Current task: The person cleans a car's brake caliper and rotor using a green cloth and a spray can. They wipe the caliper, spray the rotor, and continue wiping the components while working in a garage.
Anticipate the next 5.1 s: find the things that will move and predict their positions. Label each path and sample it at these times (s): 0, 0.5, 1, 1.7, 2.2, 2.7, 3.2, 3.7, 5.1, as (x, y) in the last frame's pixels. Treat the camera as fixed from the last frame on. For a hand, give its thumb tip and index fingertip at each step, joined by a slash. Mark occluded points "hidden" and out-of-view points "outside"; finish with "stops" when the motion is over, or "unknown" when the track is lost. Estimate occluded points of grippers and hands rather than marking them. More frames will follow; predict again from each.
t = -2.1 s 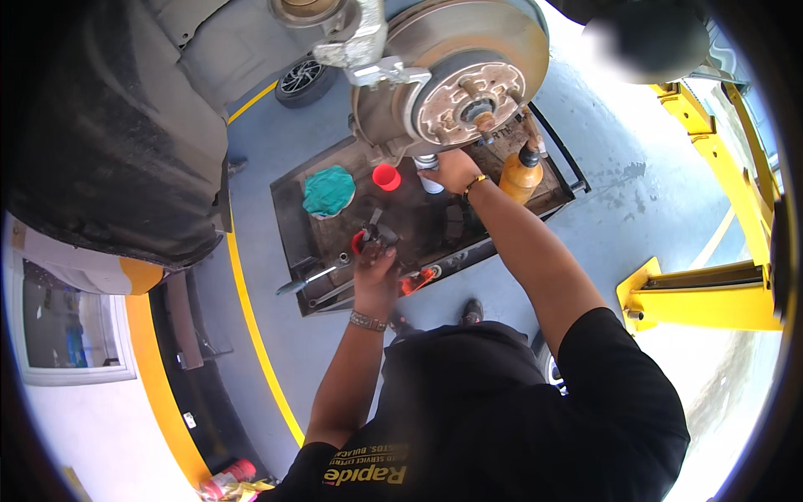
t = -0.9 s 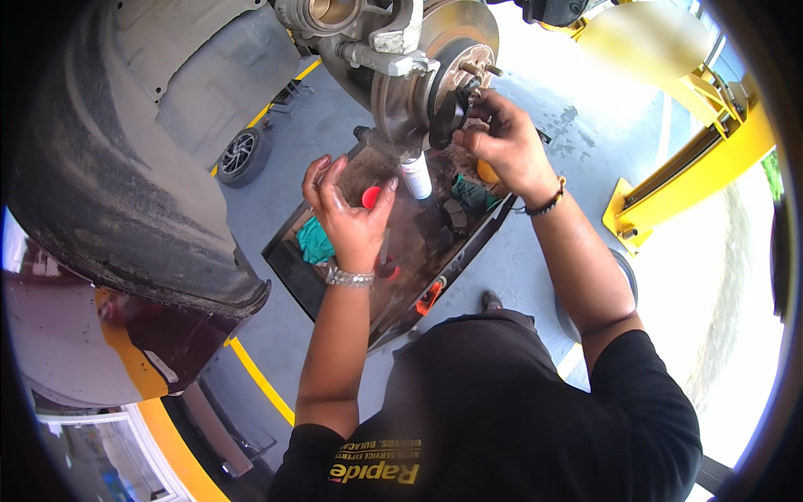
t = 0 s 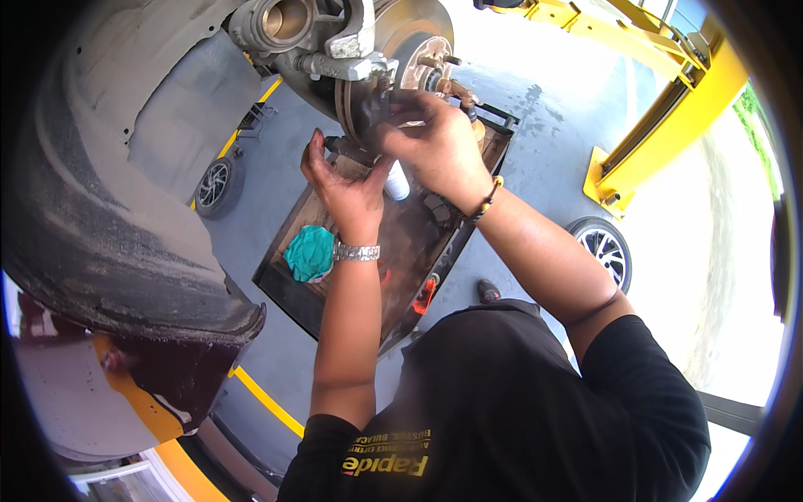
dark brake pad with grey backing: (393, 110) (375, 110) stops
dark grooved brake pad: (439, 210) (439, 210) (439, 210) (430, 197) (400, 218) (310, 107) (334, 113) (330, 107) (337, 107)
left hand: (396, 158)/(314, 134) (378, 151)/(307, 136) (370, 189)/(304, 166) (380, 283)/(368, 275) (389, 269)/(383, 243) (298, 127)/(292, 103) (326, 131)/(325, 115) (317, 110)/(313, 100) (321, 112)/(323, 101)
right hand: (383, 135)/(394, 106) (365, 130)/(385, 98) (482, 199)/(484, 192) (434, 218)/(429, 199) (419, 257)/(390, 259) (470, 246)/(466, 212) (495, 198)/(487, 170) (511, 197)/(502, 171) unknown

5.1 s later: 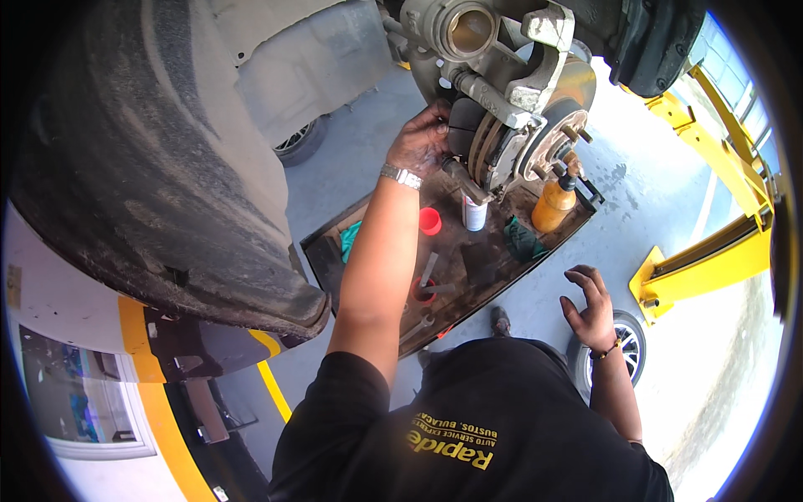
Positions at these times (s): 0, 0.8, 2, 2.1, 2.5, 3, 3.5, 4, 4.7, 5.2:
silver brake caliper: (496, 40) (496, 40) (484, 31) (501, 29) (490, 31) (496, 34) (500, 31) (488, 26) (490, 29) (438, 71)
bright green cloth: (350, 240) (350, 240) (350, 240) (350, 240) (350, 240) (364, 242) (546, 148) (536, 153) (512, 173) (385, 238)
left hand: (445, 124)/(450, 114) (457, 149)/(454, 136) (504, 145)/(468, 114) (493, 170)/(471, 130) (513, 243)/(505, 222) (361, 251)/(356, 244) (517, 149)/(460, 118) (505, 147)/(462, 109) (485, 176)/(454, 134) (378, 250)/(360, 226)

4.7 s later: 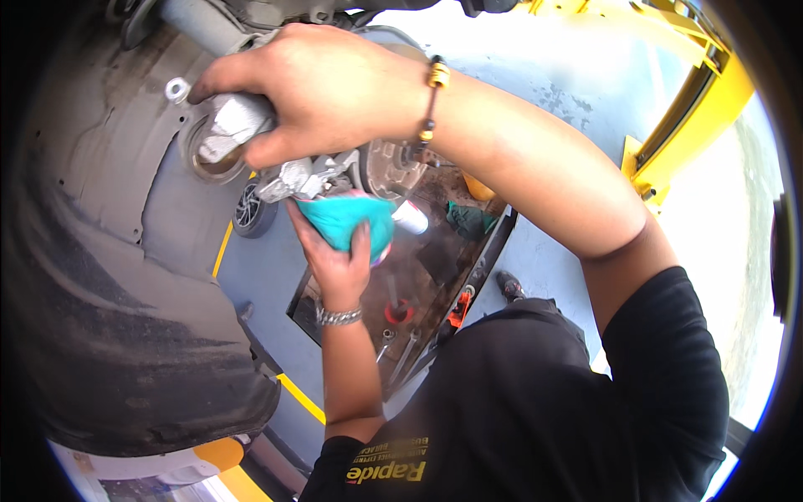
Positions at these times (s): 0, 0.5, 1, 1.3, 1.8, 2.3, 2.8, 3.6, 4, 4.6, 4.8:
silver brake caliper: (228, 132) (214, 215) (255, 237) (283, 252) (307, 226) (333, 199) (313, 205) stops
bright green cloth: (351, 223) (323, 299) (343, 300) (344, 304) (340, 313) stops
round metal brake rotor: (389, 166) (389, 166) (389, 166) (389, 166) (389, 166) (389, 166) (381, 121) (368, 131) (368, 119) (366, 129) (372, 126)
left hand: (354, 220)/(307, 200) (331, 305)/(306, 294) (345, 312)/(329, 296) (340, 308)/(328, 299) (295, 242)/(304, 206) (319, 217)/(327, 188) (360, 285)/(327, 258) (454, 228)/(446, 212) (475, 142)/(458, 112) (448, 204)/(423, 194) (478, 236)/(461, 217)
right hand: (240, 159)/(212, 102) (247, 222)/(181, 226) (320, 246)/(326, 241) (389, 281)/(343, 247) (367, 292)/(373, 222) (417, 252)/(430, 209) (390, 171)/(441, 132) (424, 166)/(392, 149) (409, 186)/(420, 127) (428, 174)/(391, 193) (480, 183)/(446, 182)

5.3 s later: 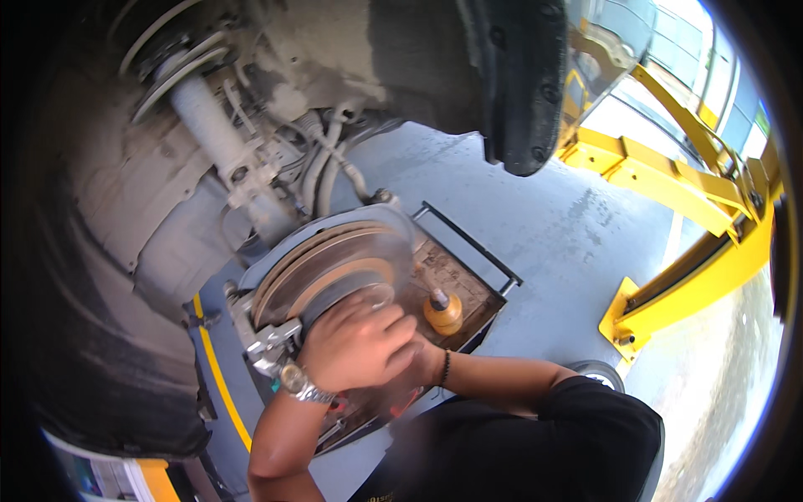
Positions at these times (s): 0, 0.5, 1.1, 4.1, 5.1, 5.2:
silver brake caliper: (261, 349) (261, 349) (261, 349) (274, 334) stops
left hand: (414, 352)/(404, 331) (417, 343)/(410, 324) (402, 357)/(385, 336) (298, 292)/(301, 284) (283, 294)/(294, 274) (279, 297)/(293, 278)
right hand: (382, 352)/(358, 338) (388, 312)/(357, 317) (389, 286)/(370, 319) (252, 312)/(244, 292) (258, 330)/(246, 302) (262, 337)/(253, 306)

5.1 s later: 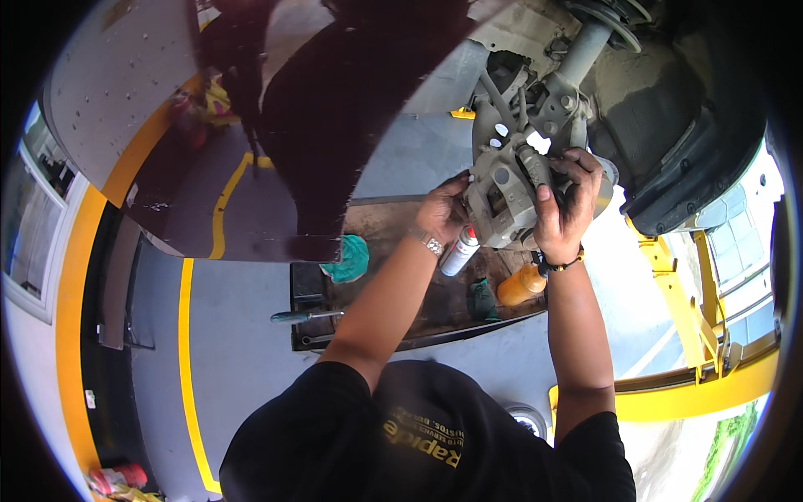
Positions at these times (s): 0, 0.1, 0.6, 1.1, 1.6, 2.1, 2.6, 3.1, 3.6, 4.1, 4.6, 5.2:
left hand: (467, 177)/(477, 170) (457, 176)/(471, 173) (453, 174)/(462, 175) (438, 182)/(460, 179) (437, 177)/(464, 175) (435, 176)/(461, 175) (444, 177)/(473, 175) (439, 180)/(465, 177) (432, 177)/(460, 176) (438, 185)/(463, 181) (444, 177)/(467, 178) (329, 318)/(332, 301)
right hand: (539, 186)/(555, 163) (539, 193)/(557, 169) (470, 334)/(472, 328) (472, 341)/(474, 336) (478, 354)/(481, 349) (478, 354)/(481, 347) (482, 360)/(486, 355) (484, 365)/(488, 358) (478, 361)/(481, 354) (467, 359)/(469, 352) (463, 364)/(465, 357) (463, 368)/(465, 361)

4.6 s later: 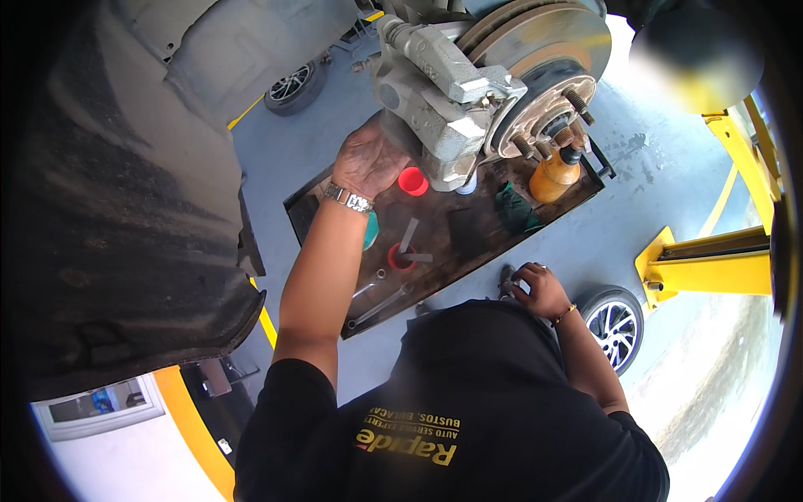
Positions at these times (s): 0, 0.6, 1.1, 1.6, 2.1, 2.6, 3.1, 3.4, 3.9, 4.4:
white spray can: (465, 184) (465, 184) (465, 184) (465, 184) (465, 184) (465, 184) (465, 184) (465, 184) (465, 184) (507, 199)
ratchet wrench with teal handle: hidden (329, 313) (362, 149) (350, 198) (336, 137) (284, 174) (354, 115) (366, 120) (381, 153) hidden
left hand: (368, 116)/(402, 95) (368, 289)/(364, 271) (375, 132)/(373, 95) (374, 174)/(381, 175) (369, 97)/(385, 110) (387, 96)/(369, 104) (388, 98)/(387, 109) (380, 86)/(397, 80) (383, 99)/(399, 86) (386, 109)/(390, 110)
right hand: (515, 290)/(517, 280) (518, 294)/(518, 284) (386, 134)/(381, 132) (380, 177)/(401, 179) (456, 230)/(466, 229) outside outside outside outside (518, 237)/(529, 221)

